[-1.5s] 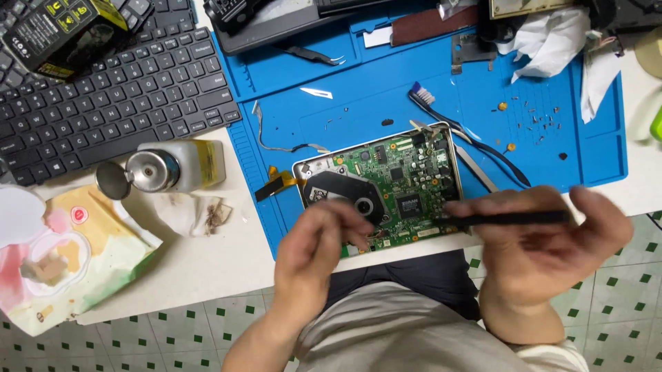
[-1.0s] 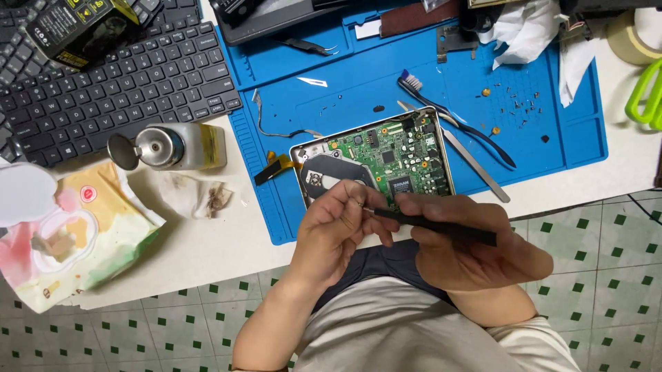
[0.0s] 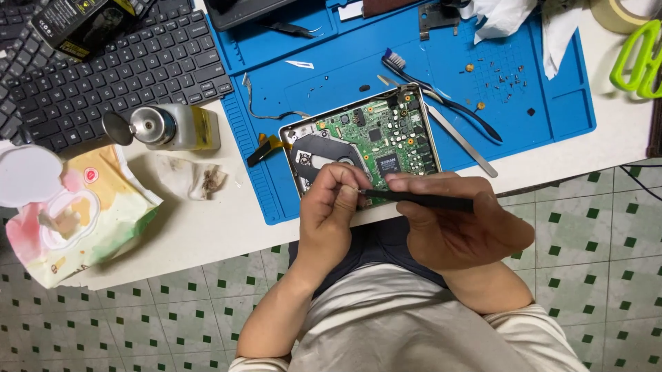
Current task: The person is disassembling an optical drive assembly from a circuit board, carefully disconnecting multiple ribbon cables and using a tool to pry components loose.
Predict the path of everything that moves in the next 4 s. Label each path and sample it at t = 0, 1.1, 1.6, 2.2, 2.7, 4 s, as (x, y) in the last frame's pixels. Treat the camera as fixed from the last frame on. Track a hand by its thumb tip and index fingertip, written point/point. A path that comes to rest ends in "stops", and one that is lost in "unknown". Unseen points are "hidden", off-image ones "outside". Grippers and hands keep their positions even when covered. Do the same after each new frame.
black precision screwdriver: (422, 199) (450, 214) (440, 190) (432, 165) (430, 155) (396, 175)
left hand: (353, 182)/(357, 193) (370, 198)/(375, 201) (365, 186)/(368, 193) (353, 176)/(361, 181) (348, 170)/(353, 166) (361, 217)/(353, 179)
right hand: (402, 195)/(487, 202) (430, 210)/(527, 210) (424, 187)/(494, 177) (414, 168)/(491, 146) (420, 157)/(482, 141) (390, 179)/(422, 168)

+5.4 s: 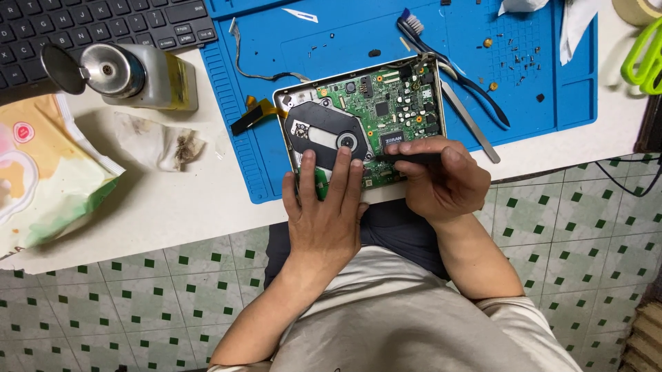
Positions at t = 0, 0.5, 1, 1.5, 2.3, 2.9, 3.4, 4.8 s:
black precision screwdriver: (413, 158) (412, 156) (409, 160) (406, 161) (397, 167) (394, 155) (395, 156) (426, 141)
right hand: (405, 163)/(448, 152) (403, 161)/(446, 148) (397, 161)/(432, 151) (395, 162)/(427, 153) (384, 166)/(405, 169) (383, 164)/(406, 141) (381, 160)/(406, 144) (407, 153)/(464, 123)

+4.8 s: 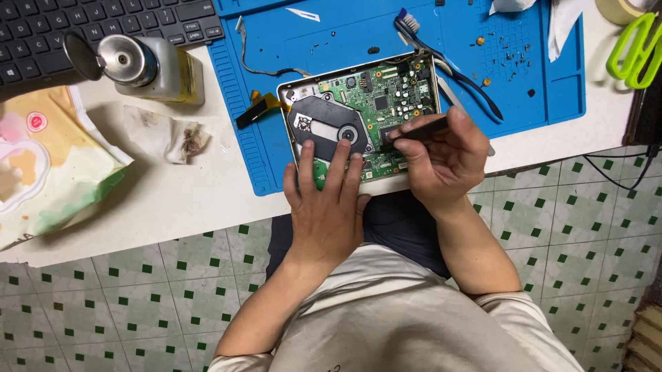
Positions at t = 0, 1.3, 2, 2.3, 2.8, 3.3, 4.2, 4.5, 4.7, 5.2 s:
black precision screwdriver: (422, 130) (502, 110) (483, 114) (481, 117) (489, 105) (506, 99) (563, 156) (447, 205) (442, 211) (439, 226)
thin grey cable with white connectors: (259, 72) (259, 72) (259, 72) (259, 72) (259, 72) (275, 71) (296, 166) (378, 184) (377, 200) (368, 227)
left hand: (367, 193)/(359, 155) (303, 43)/(301, 4) (263, 104)/(263, 97) (249, 95)/(255, 103) (253, 140)/(260, 144) (231, 72)/(250, 61) (268, 165)/(285, 168) (334, 196)/(345, 194) (345, 200)/(350, 200) (350, 216)/(349, 224)
right hand: (404, 143)/(457, 111) (481, 114)/(566, 102) (469, 125)/(536, 101) (473, 126)/(536, 105) (476, 107)/(546, 92) (476, 100)/(547, 84) (537, 150)/(610, 143) (413, 211)/(420, 181) (408, 223)/(409, 192) (415, 227)/(411, 229)

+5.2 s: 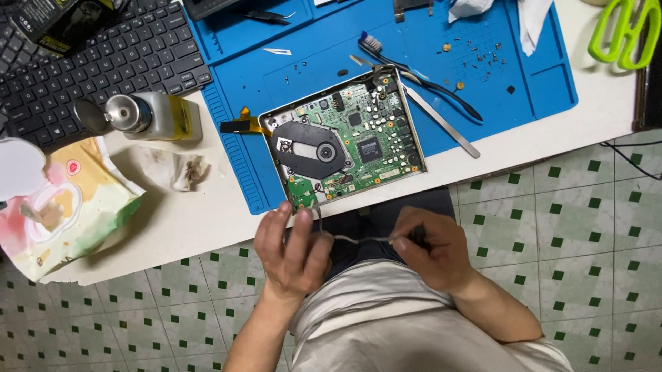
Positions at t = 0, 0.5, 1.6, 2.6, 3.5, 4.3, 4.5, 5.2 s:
black precision screwdriver: (418, 236) (421, 257) (405, 245) (441, 214) (446, 196) (444, 197) (442, 201) (430, 226)
thin grey cable with white connectors: (350, 240) (367, 266) (355, 252) (375, 230) (374, 210) (376, 222) (377, 225) (362, 233)
left hand: (323, 231)/(325, 238) (332, 263)/(338, 267) (311, 258)/(329, 246) (338, 228)/(352, 219) (337, 253)/(340, 237) unknown
right hand: (394, 238)/(391, 240) (401, 261)/(398, 257) (381, 245)/(382, 246) (424, 219)/(418, 214) (426, 201)/(424, 199) (425, 197)/(421, 203) (421, 201)/(418, 207) (416, 213)/(419, 232)

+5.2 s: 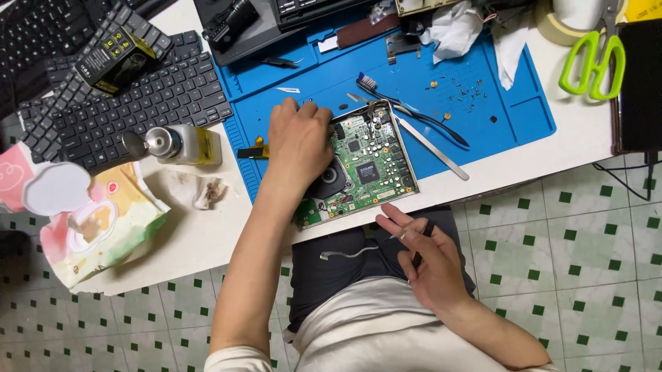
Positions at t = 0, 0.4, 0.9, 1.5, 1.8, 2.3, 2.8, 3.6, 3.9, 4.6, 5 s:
open disc player chassis with green circuit board: (346, 165) (348, 172) (352, 182) (356, 236) (354, 227) (342, 207) stops
black precision screwdriver: (422, 242) (422, 247) (460, 258) (472, 265) (467, 268) (395, 236) (365, 199) (367, 194) (394, 197) (402, 195) (403, 194)
thin grey cable with white connectors: (361, 250) (362, 254) (405, 270) (424, 281) (420, 297) (346, 258) (317, 218) (321, 214) (299, 205) (311, 178) (309, 180)
left hand: (317, 136)/(320, 126) (325, 128)/(320, 133) (294, 171)/(296, 183) (304, 229)/(310, 241) (307, 232)/(314, 240) (301, 217)/(302, 214) (291, 213)/(284, 201) (303, 216)/(302, 210) (296, 211)/(293, 207) (295, 202)/(296, 202) (292, 198)/(291, 202)
right hand: (409, 230)/(412, 248) (411, 232)/(413, 249) (453, 243)/(444, 256) (464, 253)/(458, 258) (453, 251)/(449, 257) (359, 239)/(351, 246) (335, 209)/(332, 218) (339, 192)/(330, 194) (372, 190)/(367, 183) (380, 188)/(381, 178) (380, 190)/(382, 180)

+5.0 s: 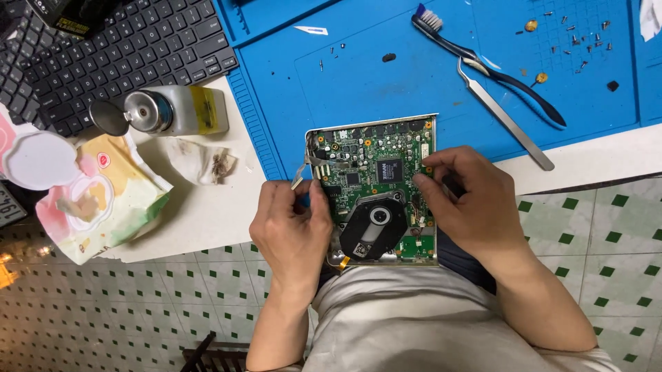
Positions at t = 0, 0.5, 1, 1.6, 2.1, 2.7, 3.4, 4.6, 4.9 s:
thin grey cable with white connectors: (333, 163) (332, 162) (320, 158) (328, 162) (332, 160) (326, 155) (328, 161) (319, 155) (318, 156)
left hand: (312, 185)/(311, 191) (314, 181)/(315, 187) (318, 180)/(318, 185) (320, 179)/(319, 175) (319, 182)/(323, 175) (323, 177)/(321, 170) (319, 179)/(323, 175) (322, 173)/(323, 173) (322, 173)/(323, 175)

